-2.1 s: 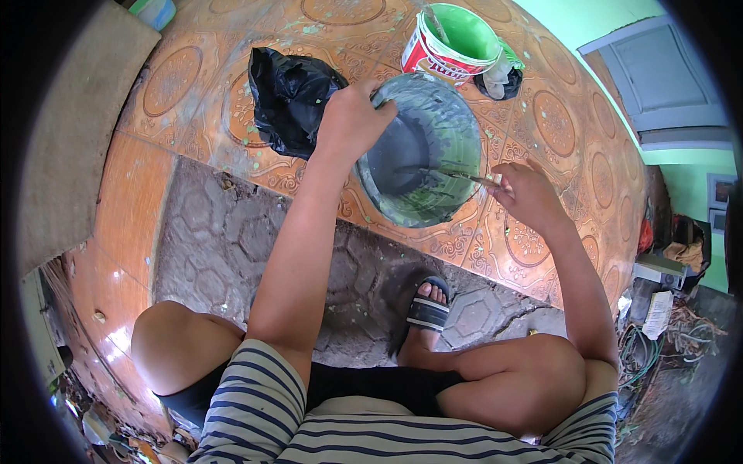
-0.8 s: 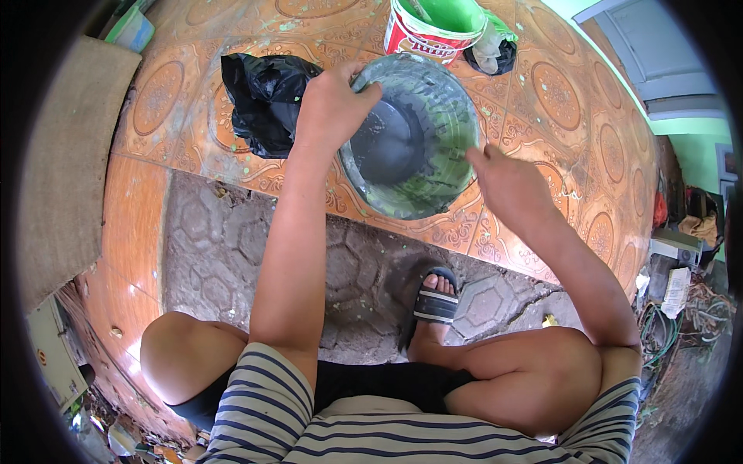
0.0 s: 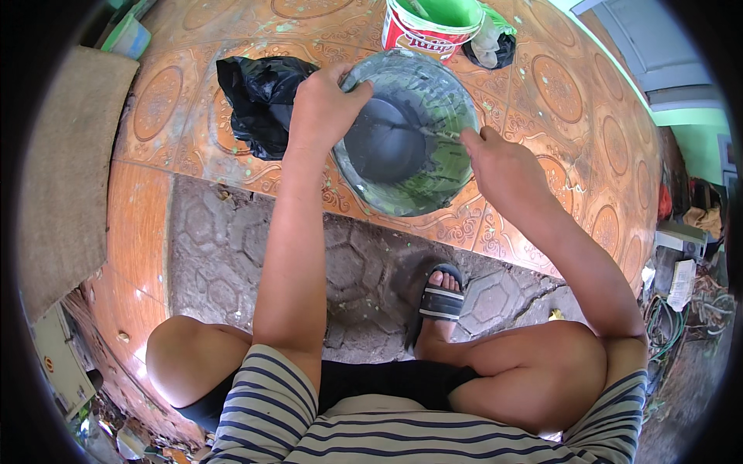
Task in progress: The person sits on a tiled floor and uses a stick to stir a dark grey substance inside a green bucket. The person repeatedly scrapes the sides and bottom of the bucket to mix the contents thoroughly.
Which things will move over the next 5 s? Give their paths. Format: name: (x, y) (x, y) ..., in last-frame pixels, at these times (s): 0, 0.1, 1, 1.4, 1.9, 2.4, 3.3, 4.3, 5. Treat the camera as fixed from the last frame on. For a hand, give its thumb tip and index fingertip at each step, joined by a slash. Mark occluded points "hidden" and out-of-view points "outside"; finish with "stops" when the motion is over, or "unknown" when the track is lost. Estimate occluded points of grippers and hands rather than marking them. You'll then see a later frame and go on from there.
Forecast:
thin wooden stirring stick: (455, 137) (460, 144) (459, 127) (457, 135) (463, 159) (471, 140) (460, 142) (483, 147) (485, 147)
left hand: (370, 85)/(351, 75) (371, 86)/(352, 76) (372, 83)/(354, 69) (376, 85)/(357, 72) (377, 85)/(358, 73) (377, 85)/(361, 72) (378, 84)/(360, 70) (372, 86)/(356, 74) (382, 90)/(367, 80)
right hand: (483, 164)/(471, 146) (484, 168)/(472, 150) (484, 154)/(476, 137) (484, 167)/(473, 148) (484, 182)/(474, 162) (491, 165)/(486, 147) (488, 172)/(477, 152) (486, 161)/(492, 145) (449, 1)/(443, 10)

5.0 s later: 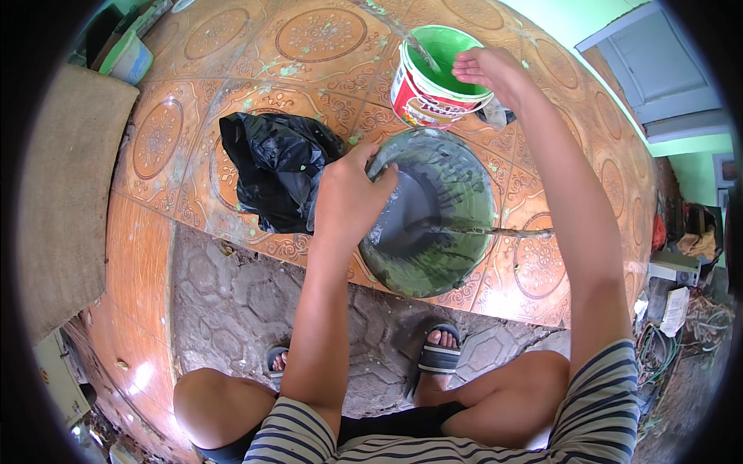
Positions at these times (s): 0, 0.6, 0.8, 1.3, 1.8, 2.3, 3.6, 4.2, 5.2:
green-stained grey mixing bucket: (425, 212) (432, 210) (422, 214) (424, 213) (416, 224) (412, 223) (419, 216) stops
thin wooden stirring stick: (488, 231) (488, 231) (488, 231) (488, 231) (488, 231) (476, 237) (460, 249) (457, 251) (445, 244)
left hand: (393, 168)/(378, 153) (392, 179)/(375, 165) (388, 179)/(373, 165) (387, 168)/(373, 151) (384, 176)/(369, 154) (374, 179)/(357, 157) (385, 170)/(368, 151) (382, 168)/(363, 150) (378, 168)/(361, 151)
right hand: (464, 56)/(456, 64) (434, 79)/(432, 84) (436, 64)/(431, 69) (458, 105)/(454, 124) (435, 207)/(428, 198) (488, 228)/(499, 209) (486, 257)/(472, 238) (483, 263)/(467, 241) (473, 263)/(457, 235)

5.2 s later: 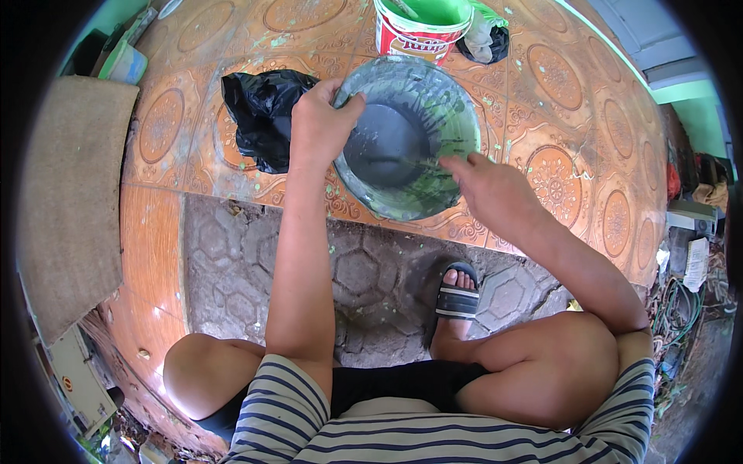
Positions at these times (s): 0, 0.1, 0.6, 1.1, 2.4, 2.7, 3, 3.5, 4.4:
thin wooden stirring stick: (441, 162) (444, 139) (425, 167) (443, 139) (454, 154) (453, 155) (451, 163) (459, 147) (450, 149)
right hand: (474, 181)/(453, 155) (474, 173)/(455, 146) (465, 184)/(443, 157) (469, 174)/(448, 147) (482, 174)/(463, 150) (486, 181)/(465, 158) (484, 182)/(467, 161) (488, 177)/(472, 156) (485, 170)/(469, 149)

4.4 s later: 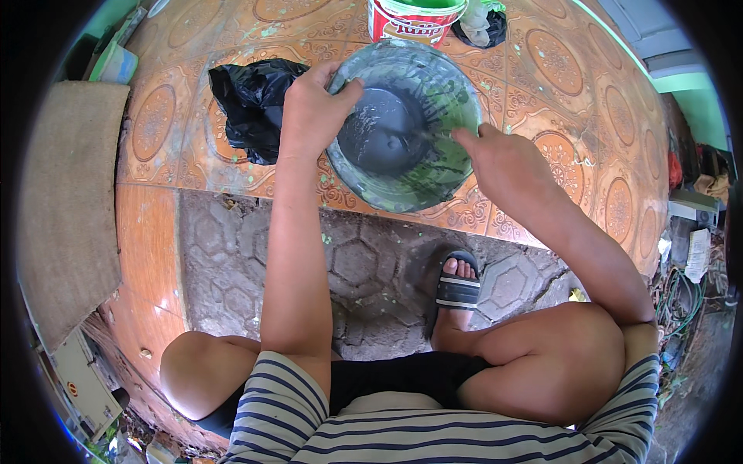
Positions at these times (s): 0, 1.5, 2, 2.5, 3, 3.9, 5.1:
green-stained grey mixing bucket: (403, 125) (405, 127) (404, 125) (403, 125) (418, 133) (406, 135) (412, 135)
thin wooden stirring stick: (449, 135) (447, 158) (454, 150) (453, 130) (471, 145) (486, 109) (471, 151)
left hand: (361, 81)/(345, 68) (362, 82)/(347, 72) (357, 84)/(339, 72) (355, 89)/(348, 81) (365, 97)/(359, 90) (348, 102)/(343, 95) (356, 99)/(346, 93)
right hand: (487, 156)/(470, 135) (481, 182)/(460, 160) (483, 175)/(460, 152) (481, 165)/(466, 139) (497, 164)/(489, 149) (505, 124)/(505, 107) (475, 151)/(479, 145)

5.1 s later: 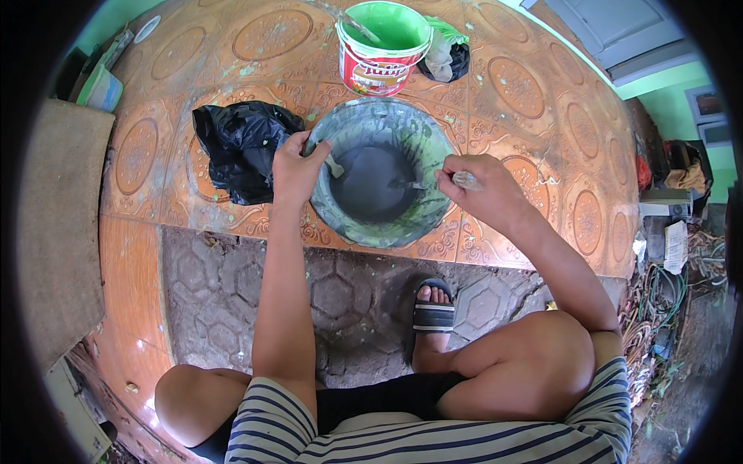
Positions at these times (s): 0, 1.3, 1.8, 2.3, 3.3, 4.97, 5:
green-stained grey mixing bucket: (380, 173) (382, 162) (386, 161) (389, 161) (387, 159) stops
thin wooden stirring stick: (434, 186) (417, 188) (428, 159) (431, 193) (423, 204) (435, 176) (436, 169)
left hand: (327, 141)/(318, 135) (337, 129)/(325, 119) (344, 128)/(331, 118) (346, 129)/(333, 116) (349, 127)/(333, 116) (340, 125)/(325, 116) (337, 125)/(323, 116)
right hand: (437, 186)/(442, 179) (429, 191)/(436, 194) (433, 178)/(443, 185) (436, 194)/(443, 198) (428, 205)/(434, 206) (439, 178)/(446, 178) (440, 175)/(448, 174)

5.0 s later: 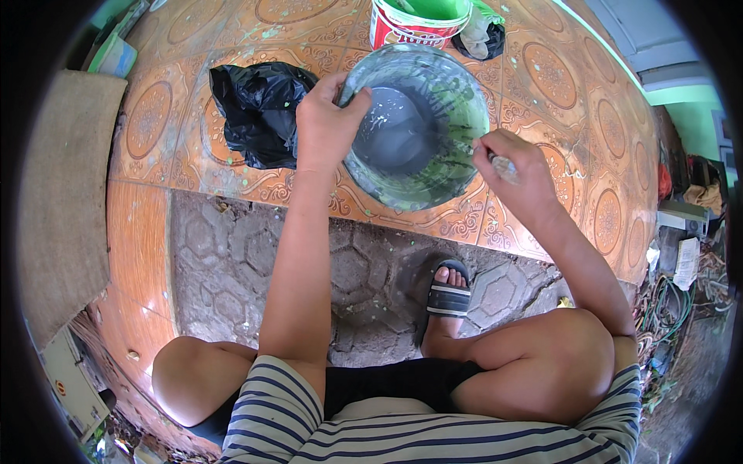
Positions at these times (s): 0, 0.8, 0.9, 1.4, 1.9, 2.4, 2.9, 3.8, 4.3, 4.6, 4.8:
thin wooden stirring stick: (470, 145) (452, 162) (460, 143) (456, 156) (463, 139) (468, 143) (476, 149) (474, 147) (477, 145) (474, 157) (474, 157)
left hand: (367, 89)/(352, 80) (351, 106)/(341, 102) (350, 105)/(341, 101) (344, 104)/(337, 102) (351, 96)/(341, 93) (368, 89)/(356, 80) (380, 92)/(367, 79) (380, 91)/(367, 78) (374, 90)/(359, 80) (375, 89)/(363, 82) (377, 92)/(365, 85)
right hand: (475, 151)/(482, 151) (466, 154)/(471, 151) (470, 149)/(475, 146) (468, 150)/(473, 148) (472, 155)/(477, 154) (469, 149)/(474, 150) (471, 155)/(480, 158) (478, 139)/(484, 146) (503, 161)/(499, 140) (540, 61)/(529, 66) outside/(469, 7)

